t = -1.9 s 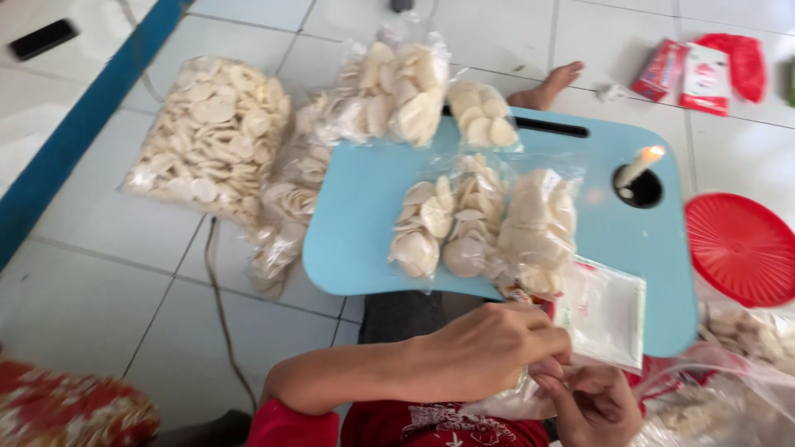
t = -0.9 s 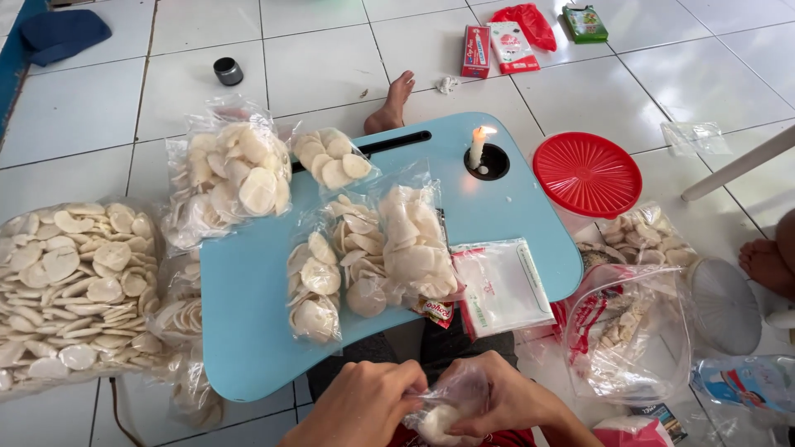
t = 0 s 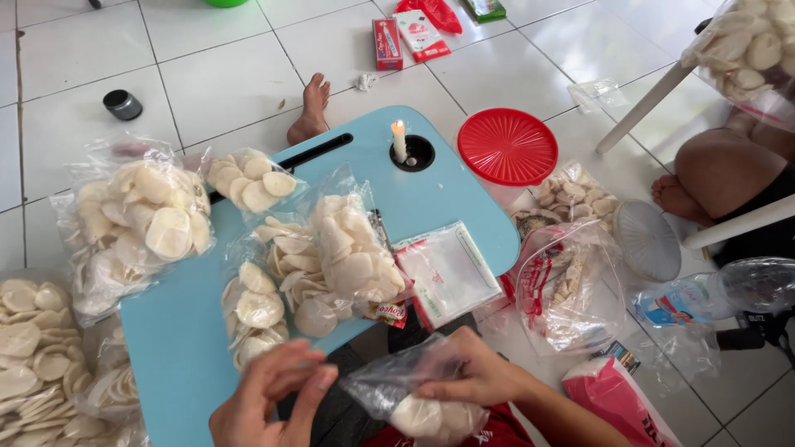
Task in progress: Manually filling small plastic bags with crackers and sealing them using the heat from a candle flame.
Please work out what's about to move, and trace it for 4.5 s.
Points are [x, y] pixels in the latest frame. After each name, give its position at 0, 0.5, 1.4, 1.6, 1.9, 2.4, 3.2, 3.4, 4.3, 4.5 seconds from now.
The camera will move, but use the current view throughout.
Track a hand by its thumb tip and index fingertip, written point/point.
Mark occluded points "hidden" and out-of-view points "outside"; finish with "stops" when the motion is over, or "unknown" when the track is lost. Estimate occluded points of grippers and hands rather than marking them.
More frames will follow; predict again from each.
small clear bag of crackers: [429, 404] [397, 366] [368, 357] [364, 350] [366, 342] [393, 333] [450, 302] [479, 246] [439, 231] [429, 220]
left hand: [327, 379]/[301, 349] [379, 366]/[337, 346] [338, 346]/[336, 333] [328, 339]/[328, 317] [327, 327]/[337, 315] [371, 328]/[372, 304] [420, 272]/[418, 269] [433, 213]/[428, 189] [418, 192]/[406, 190] [384, 177]/[386, 181]
right hand: [422, 395]/[418, 392] [431, 340]/[423, 318] [414, 308]/[404, 303] [410, 326]/[398, 288] [407, 300]/[402, 295] [416, 345]/[405, 272] [509, 250]/[513, 250] [551, 207]/[555, 202] [448, 152]/[448, 154] [429, 153]/[427, 150]

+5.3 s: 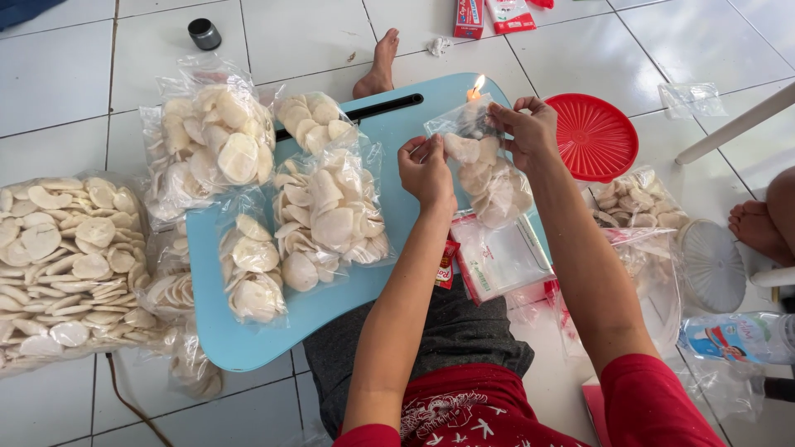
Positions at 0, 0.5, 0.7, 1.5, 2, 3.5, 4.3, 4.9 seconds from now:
small clear bag of crackers: [487, 170] [480, 162] [480, 161] [494, 154] [509, 155] [471, 150] [494, 155] [496, 149]
left hand: [437, 135]/[423, 137] [432, 126]/[417, 135] [433, 120]/[419, 129] [456, 102]/[440, 111] [483, 98]/[463, 107] [432, 103]/[416, 118] [468, 98]/[451, 110] [468, 88]/[453, 98]
right hand: [493, 105]/[512, 103] [488, 97]/[512, 98] [490, 94]/[516, 97] [524, 90]/[544, 104] [553, 102]/[569, 115] [503, 90]/[523, 106] [542, 111]/[554, 125] [543, 102]/[556, 115]

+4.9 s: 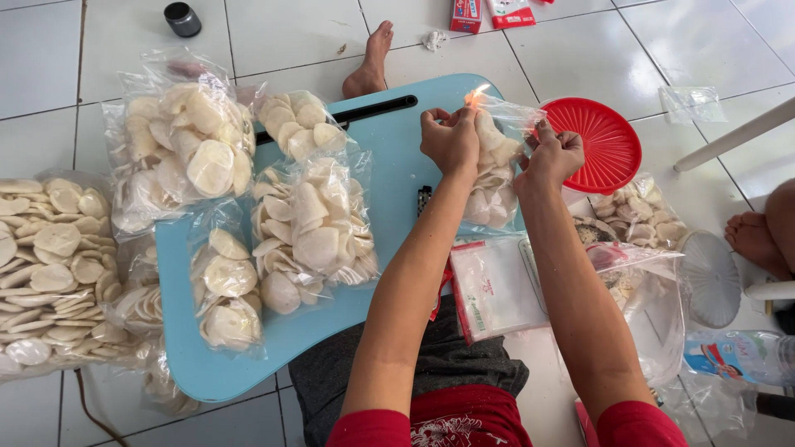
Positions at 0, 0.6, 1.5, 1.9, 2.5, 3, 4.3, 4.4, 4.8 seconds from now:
small clear bag of crackers: [494, 170] [462, 176] [463, 190] [484, 306] outside outside [413, 405] [410, 406] [404, 413]
left hand: [466, 106]/[450, 115] [421, 116]/[404, 131] [417, 124]/[401, 142] [419, 249]/[408, 245] outside outside [364, 300]/[374, 302] [366, 299]/[376, 301] [388, 300]/[392, 298]
right hand: [546, 122]/[560, 137] [502, 116]/[516, 131] [511, 124]/[531, 142] [558, 232]/[582, 215] outside outside [384, 310]/[406, 278] [380, 290]/[412, 286] [389, 303]/[410, 302]

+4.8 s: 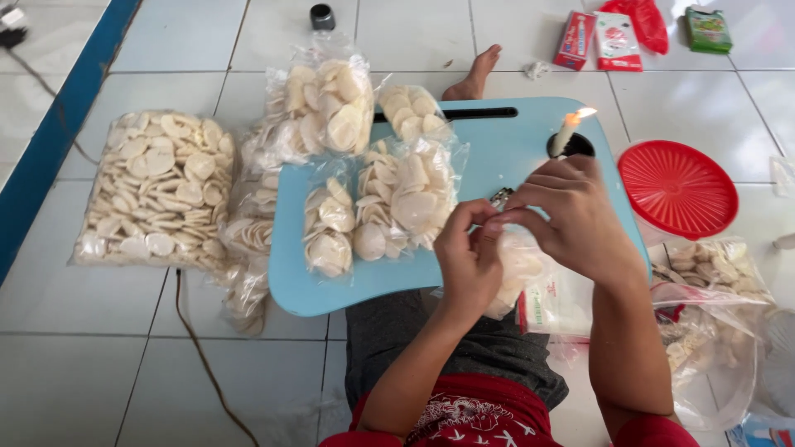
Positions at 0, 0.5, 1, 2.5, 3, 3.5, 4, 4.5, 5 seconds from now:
small clear bag of crackers: [515, 264] [491, 270] [545, 280] [490, 288] [467, 212] [459, 237] stops
small clear bag of crackers: [422, 190] [422, 190] [436, 184] [475, 220] hidden hidden hidden hidden hidden
left hand: [495, 215]/[499, 214] [481, 221]/[474, 215] [452, 209]/[432, 160] [471, 345]/[484, 281] [392, 154]/[394, 129] [367, 210]/[347, 193] [421, 262]/[400, 234] [419, 204]/[338, 138] [406, 238]/[330, 171]
right hand: [499, 213]/[516, 216] [536, 323]/[536, 248] [575, 280]/[583, 242] [574, 245]/[566, 242] [508, 131]/[505, 138] [405, 113]/[432, 121] [399, 148]/[404, 146] [388, 169]/[391, 158] [419, 164]/[419, 156]

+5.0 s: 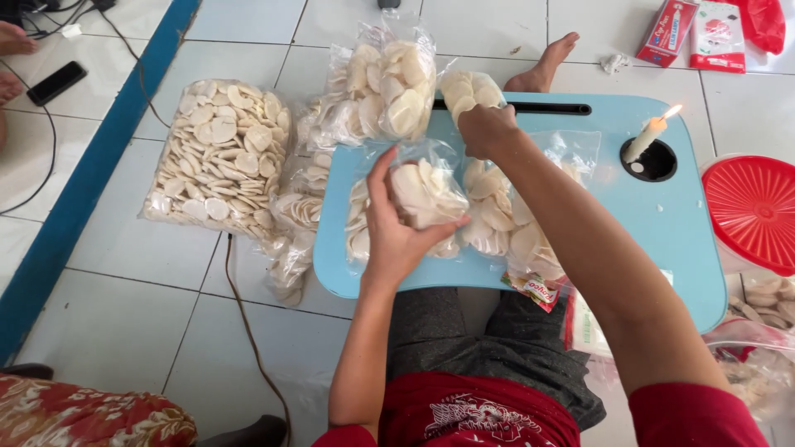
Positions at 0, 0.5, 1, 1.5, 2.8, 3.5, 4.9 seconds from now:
small clear bag of crackers: [429, 199] [426, 217] [423, 220] [432, 226] [417, 229] [412, 225] [414, 252]
left hand: [462, 225]/[396, 149] [465, 249]/[396, 173] [455, 252]/[411, 188] [460, 256]/[441, 203] [423, 138]/[405, 120] [418, 137]/[410, 121] [379, 204]/[327, 164]
right hand: [477, 152]/[478, 143] [433, 196]/[427, 188] [474, 197]/[440, 173] [465, 221]/[443, 202] [419, 241]/[429, 150] [409, 230]/[411, 165] [399, 186]/[404, 154]

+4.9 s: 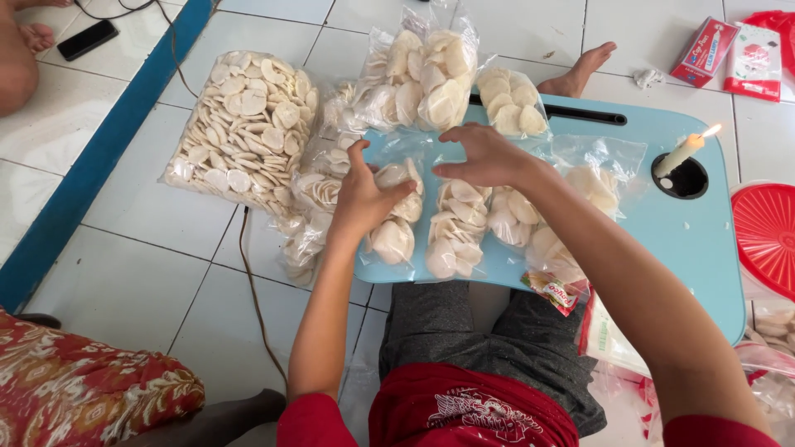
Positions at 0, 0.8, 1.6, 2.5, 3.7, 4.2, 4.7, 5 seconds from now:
small clear bag of crackers: [395, 214] [399, 219] [375, 240] [525, 333] [566, 387] [556, 395] [570, 385] [539, 390]
left hand: [417, 188]/[367, 143] [406, 217]/[389, 185] [357, 174]/[326, 180] [520, 315]/[516, 277] [552, 365]/[534, 356] [543, 373]/[508, 377] [525, 375]/[526, 300] [493, 373]/[504, 366]
right hand: [437, 173]/[444, 142] [412, 190]/[420, 189] [413, 216]/[404, 126] [632, 289]/[613, 210] [577, 408]/[557, 353] [562, 392]/[565, 396] [604, 388]/[589, 386] [608, 404]/[590, 388]

